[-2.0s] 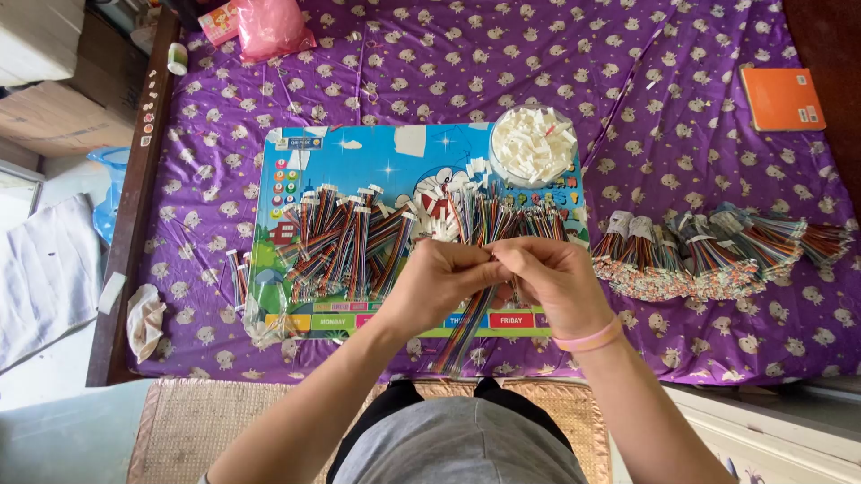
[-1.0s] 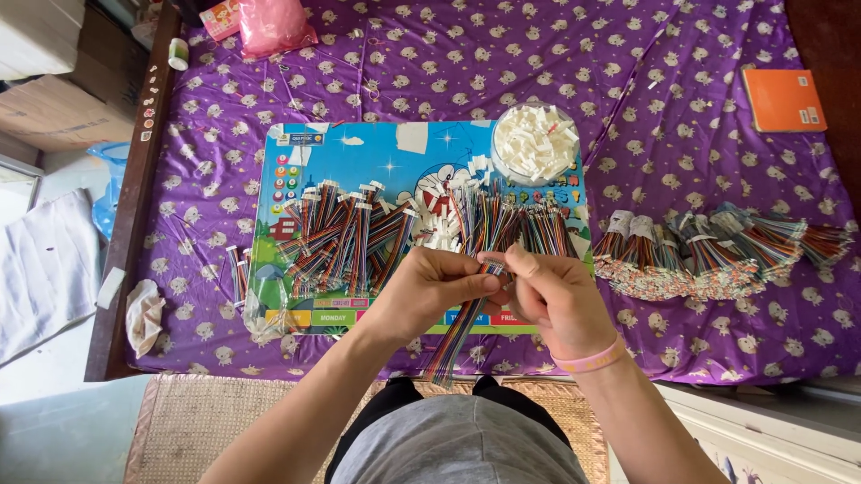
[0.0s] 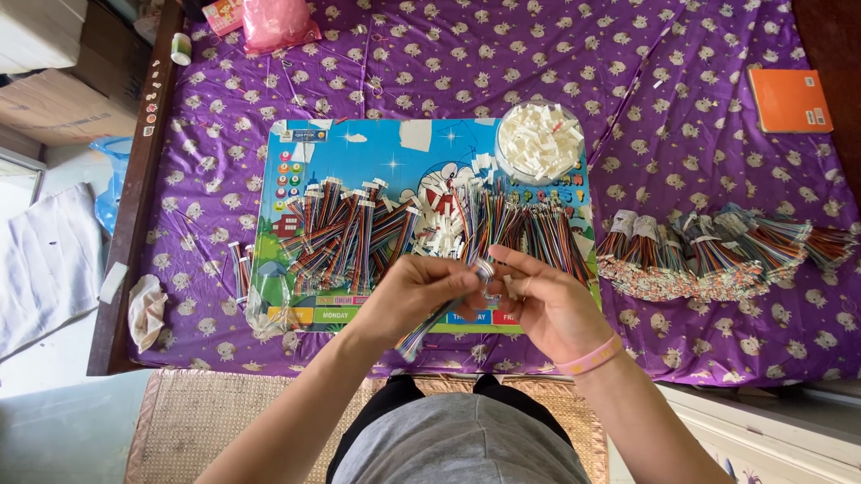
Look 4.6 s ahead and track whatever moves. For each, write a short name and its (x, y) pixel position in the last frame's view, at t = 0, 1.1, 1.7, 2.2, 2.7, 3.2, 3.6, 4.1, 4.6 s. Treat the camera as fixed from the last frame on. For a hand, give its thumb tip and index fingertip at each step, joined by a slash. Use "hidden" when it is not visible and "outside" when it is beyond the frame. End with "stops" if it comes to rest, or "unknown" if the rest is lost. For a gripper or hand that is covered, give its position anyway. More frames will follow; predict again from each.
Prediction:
multicolored wire harness: (439, 315) (426, 327) (421, 328) (423, 322) (424, 323) (422, 324) (425, 320) (362, 243) hidden
pile of wire harnesses with white plugs: (344, 235) (344, 235) (344, 235) (344, 235) (344, 235) (344, 235) (344, 235) (344, 235) (332, 222)
left hand: (477, 280)/(486, 290) (485, 319)/(489, 322) (486, 322)/(487, 323) (487, 320)/(492, 320) (485, 311)/(490, 313) (485, 303)/(490, 322) (477, 307)/(478, 330) (370, 216)/(379, 224) (405, 263)/(371, 213)
right hand: (515, 285)/(493, 253) (518, 304)/(502, 297) (511, 305)/(497, 296) (514, 303)/(501, 295) (506, 303)/(500, 299) (503, 300)/(494, 298) (488, 306)/(487, 302) (459, 246)/(452, 241) (435, 209)/(427, 181)

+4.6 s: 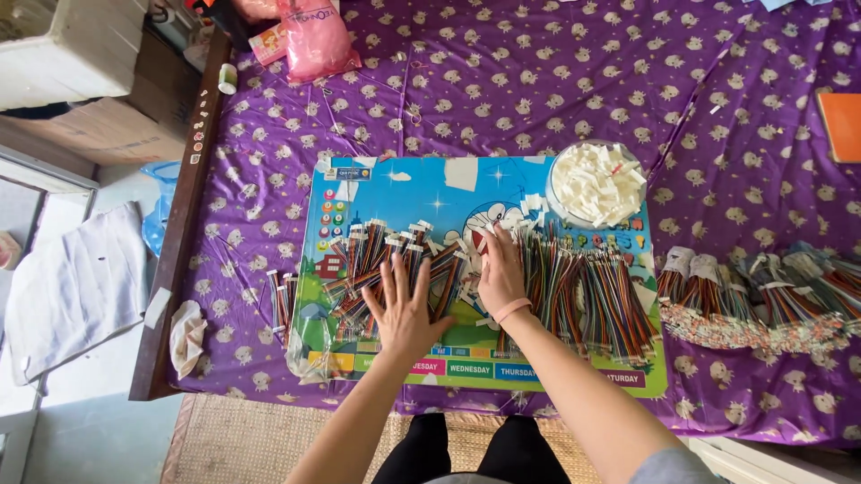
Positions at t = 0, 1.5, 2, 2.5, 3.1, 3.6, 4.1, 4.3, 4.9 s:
clear bowl of white connectors: (596, 184) (596, 184) (615, 199) (621, 203) stops
handful of white connectors: hidden (479, 279) (479, 279) (475, 272) (473, 267) (486, 259) (545, 301) (555, 311) hidden
pile of wire harnesses with white plugs: (390, 276) (372, 262) (369, 272) stops
left hand: (456, 317)/(426, 261) (398, 276)/(389, 238) (398, 277)/(388, 240) (398, 275)/(389, 238) (399, 278)/(389, 239) (393, 278)/(385, 254) (456, 286)/(453, 264) (455, 280)/(443, 245) (473, 294)/(469, 269)
right hand: (490, 260)/(485, 230) (500, 257)/(494, 260) (523, 209)/(552, 190) (478, 238)/(474, 228) (447, 271)/(447, 258) (483, 222)/(478, 246) (554, 265)/(546, 276) (557, 282)/(543, 283) (640, 367)/(634, 372)

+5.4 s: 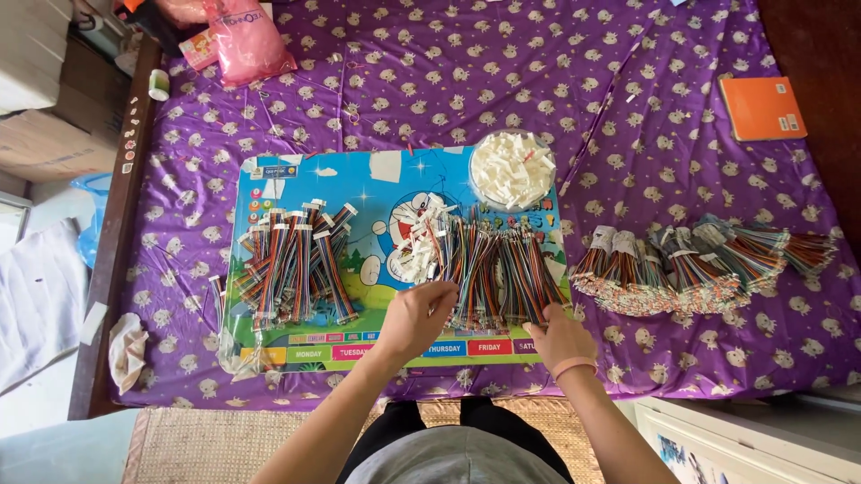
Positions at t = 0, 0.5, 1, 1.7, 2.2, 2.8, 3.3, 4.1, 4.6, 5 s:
multicolored wire harness: hidden (501, 278) (474, 255) (444, 276) (441, 331) (423, 317) (421, 329) (406, 324) stops
handful of white connectors: hidden hidden hidden hidden hidden (504, 285) (506, 304) (519, 310) (518, 319) (515, 305)
left hand: (452, 296)/(459, 294) (503, 289)/(521, 294) (489, 289)/(496, 289) (440, 239)/(455, 239) (485, 278)/(481, 305) (453, 267)/(460, 279) (468, 294)/(474, 303) (464, 312)/(462, 317) stops
right hand: (528, 327)/(541, 319) (519, 311)/(503, 321) (474, 313)/(482, 340) (475, 348)/(443, 340) (484, 254)/(471, 263) (501, 266)/(473, 253) (483, 283)/(467, 271) (490, 302)/(473, 290) (488, 306)/(469, 293) (484, 307)/(470, 292)

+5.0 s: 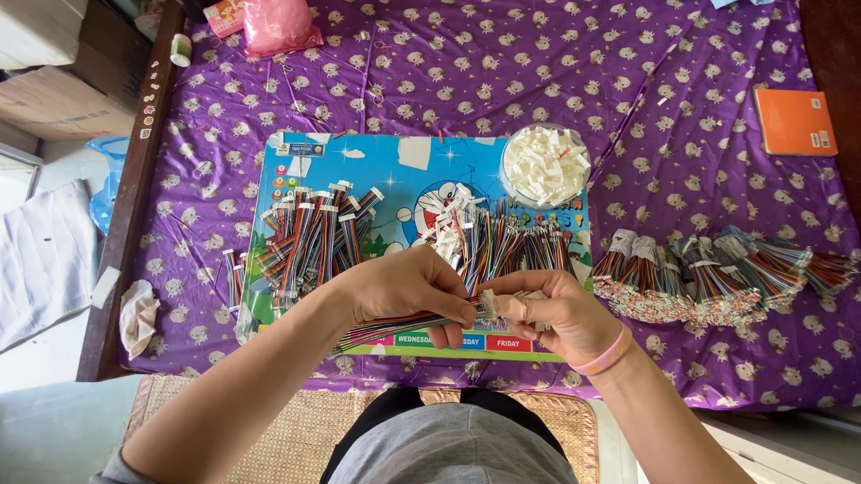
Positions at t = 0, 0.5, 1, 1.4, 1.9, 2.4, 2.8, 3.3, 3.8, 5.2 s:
multicolored wire harness: (408, 323) (406, 329) (411, 325) (414, 329) (419, 305) (397, 281) (380, 263) stops
multicolored wire harness: hidden hidden hidden hidden hidden (553, 292) (491, 267) (403, 203) (390, 184) hidden
handful of white connectors: (531, 307) (526, 301) (524, 303) (513, 309) (516, 300) (528, 329) (538, 354) (544, 329) (538, 318) hidden
left hand: (476, 320)/(473, 323) (472, 315)/(470, 323) (476, 312)/(479, 324) (462, 311)/(462, 331) (456, 293)/(454, 309) (435, 263)/(434, 246) (514, 273)/(532, 283) (424, 244)/(423, 244) (407, 206)/(420, 208) (459, 220)/(471, 231)
right hand: (498, 307)/(482, 289) (486, 307)/(481, 297) (484, 303)/(480, 299) (475, 312)/(470, 310) (482, 295)/(475, 292) (557, 335)/(562, 337) (515, 315)/(503, 322) (538, 280)/(513, 304) (529, 277)/(513, 291) (487, 303)/(485, 326)

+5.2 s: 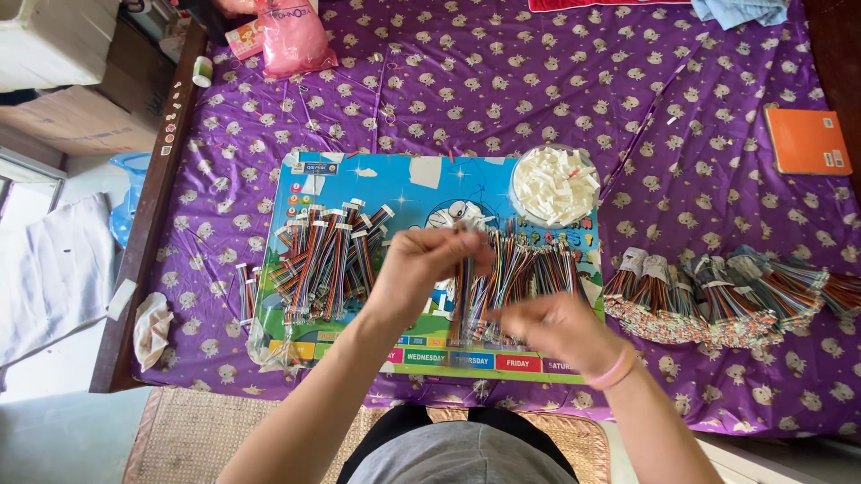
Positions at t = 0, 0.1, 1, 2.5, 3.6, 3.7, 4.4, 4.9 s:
multicolored wire harness: (463, 286) (471, 329) (443, 333) (422, 348) (421, 343) (421, 343) (421, 345) (418, 357)
handful of white connectors: hidden hidden (534, 309) (544, 326) (546, 320) (548, 321) (543, 323) (541, 329)
left hand: (475, 237)/(486, 248) (507, 273)/(512, 283) (482, 288)/(490, 300) (487, 340)/(485, 349) (486, 330)/(485, 341) (488, 337)/(486, 345) (483, 342)/(483, 346) (483, 353)/(488, 356)
right hand: (502, 319)/(499, 342) (522, 258)/(535, 303) (523, 290)/(510, 276) (510, 335)/(498, 318) (512, 325)/(503, 319) (511, 328)/(500, 321) (505, 330)/(498, 324) (505, 336)/(498, 332)

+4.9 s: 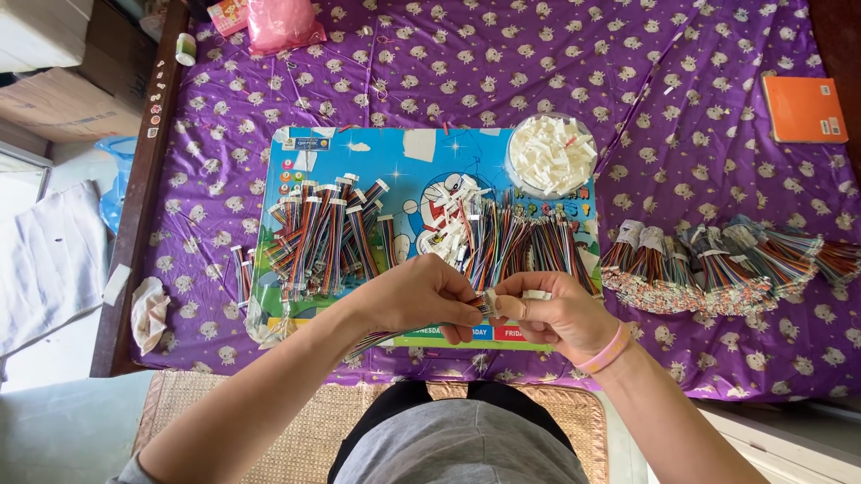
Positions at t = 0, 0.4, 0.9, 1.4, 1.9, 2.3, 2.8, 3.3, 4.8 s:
multicolored wire harness: (413, 327) (409, 329) (410, 328) (409, 331) (406, 339) (405, 342) (408, 338) (412, 335) (422, 329)
handful of white connectors: (535, 296) (532, 296) (535, 297) (535, 301) (528, 307) (526, 311) (531, 310) (534, 307) (526, 312)
left hand: (477, 320)/(482, 323) (475, 321)/(479, 322) (477, 316)/(481, 320) (476, 317)/(480, 325) (476, 319)/(481, 335) (474, 317)/(476, 338) (470, 319)/(468, 339) stops
right hand: (499, 304)/(493, 300) (497, 307)/(488, 299) (498, 308)/(490, 301) (499, 309)/(495, 305) (492, 314)/(485, 310) (487, 319)/(483, 313) (493, 319)/(485, 316) (501, 317)/(491, 315) (481, 314)/(482, 311)

